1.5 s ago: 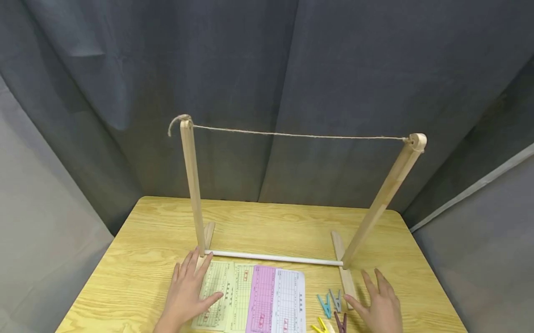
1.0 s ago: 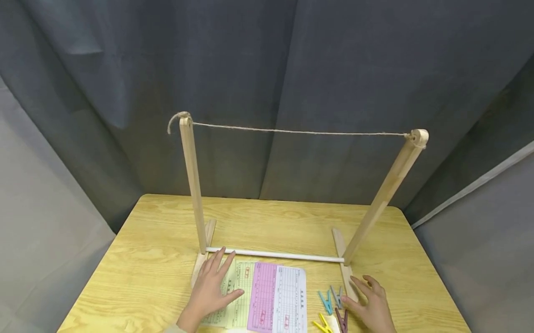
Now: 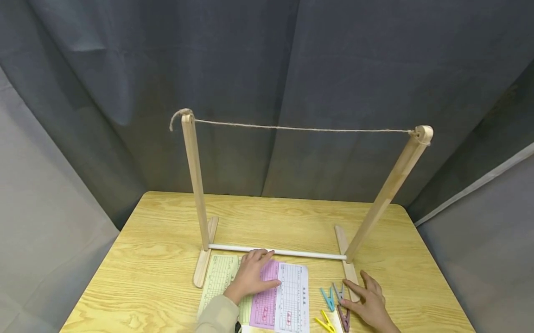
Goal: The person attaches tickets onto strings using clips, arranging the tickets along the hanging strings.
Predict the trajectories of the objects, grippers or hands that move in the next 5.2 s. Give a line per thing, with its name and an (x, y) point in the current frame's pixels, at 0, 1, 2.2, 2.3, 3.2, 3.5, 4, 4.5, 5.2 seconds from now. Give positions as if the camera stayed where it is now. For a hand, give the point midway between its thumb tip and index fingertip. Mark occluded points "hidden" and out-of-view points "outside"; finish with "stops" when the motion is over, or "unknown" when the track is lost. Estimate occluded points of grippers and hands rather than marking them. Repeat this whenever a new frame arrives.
white paper ticket: (292, 297) (292, 297) (292, 298) (292, 298) (292, 299) (295, 296) (295, 296) (292, 294) (284, 285)
gray clothespin: (340, 293) (340, 293) (340, 289) (342, 290) (345, 290) (347, 286) (347, 282) (347, 280) (348, 276)
left hand: (285, 263) (294, 266) (293, 269) (293, 270) (291, 266) (290, 265) (290, 266) (289, 268) (286, 264)
right hand: (348, 287) (344, 285) (346, 282) (347, 282) (353, 276) (355, 273) (353, 272) (353, 266) (354, 263)

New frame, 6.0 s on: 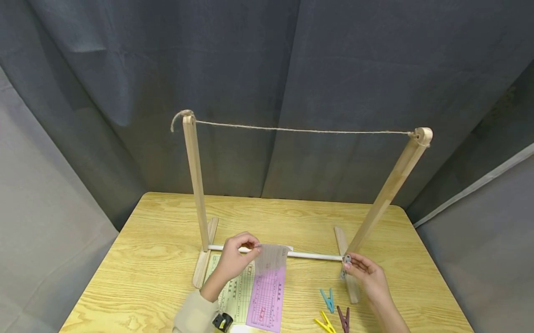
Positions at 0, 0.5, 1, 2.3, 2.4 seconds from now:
white paper ticket: (271, 257) (263, 241) (255, 227) (239, 194) (238, 192)
gray clothespin: (345, 265) (344, 251) (340, 238) (330, 210) (328, 207)
left hand: (269, 246) (257, 229) (248, 213) (230, 172) (228, 170)
right hand: (353, 256) (349, 242) (346, 231) (336, 204) (334, 202)

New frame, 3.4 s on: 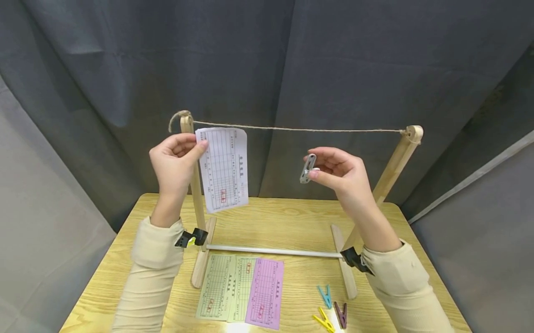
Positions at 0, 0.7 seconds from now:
gray clothespin: (308, 168) (284, 133)
right hand: (315, 165) (295, 128)

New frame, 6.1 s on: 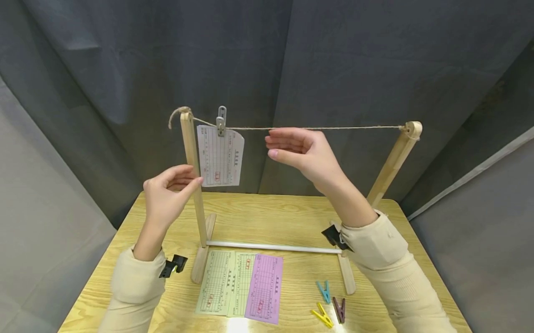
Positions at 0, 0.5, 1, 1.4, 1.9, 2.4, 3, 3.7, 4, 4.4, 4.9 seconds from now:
left hand: (208, 175) (212, 195) (224, 218) (234, 227) (241, 232) (248, 239) (257, 249) (265, 254) (267, 256) stops
right hand: (278, 145) (295, 173) (307, 200) (313, 211) (317, 224) (325, 235) (331, 251) (333, 268) (331, 276) (329, 282) (328, 286)

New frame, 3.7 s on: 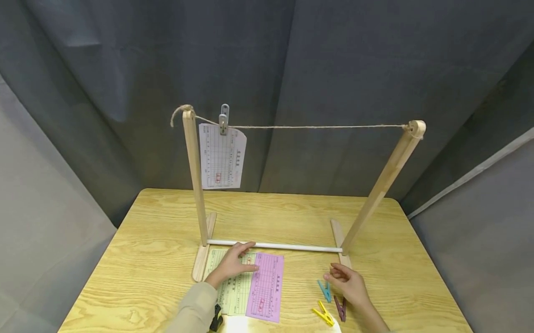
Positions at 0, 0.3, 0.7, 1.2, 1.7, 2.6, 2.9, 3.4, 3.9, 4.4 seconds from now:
pink paper ticket: (264, 287) (264, 287) (264, 287) (264, 287) (264, 284) (261, 274) (262, 270) (264, 260) (265, 252) (267, 242)
blue clothespin: (325, 291) (325, 291) (325, 289) (324, 286) (330, 275) (327, 250) (329, 246) (331, 245) (332, 237) (332, 231)
left hand: (266, 253) (268, 255) (268, 257) (268, 259) (267, 261) (262, 252) (263, 251) (263, 247) (262, 239) (262, 231)
right hand: (333, 267) (331, 274) (330, 281) (328, 284) (334, 269) (333, 248) (334, 244) (332, 243) (333, 235) (333, 227)

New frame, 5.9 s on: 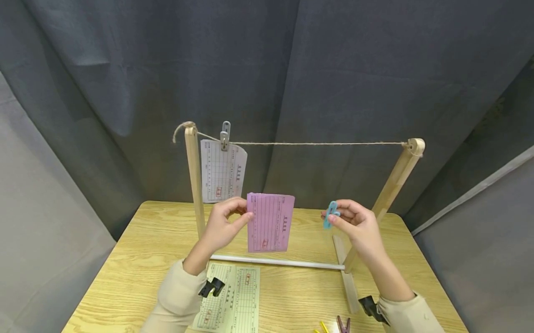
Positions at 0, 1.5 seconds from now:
pink paper ticket: (270, 222) (270, 186)
blue clothespin: (330, 215) (313, 159)
left hand: (260, 212) (262, 175)
right hand: (335, 211) (320, 159)

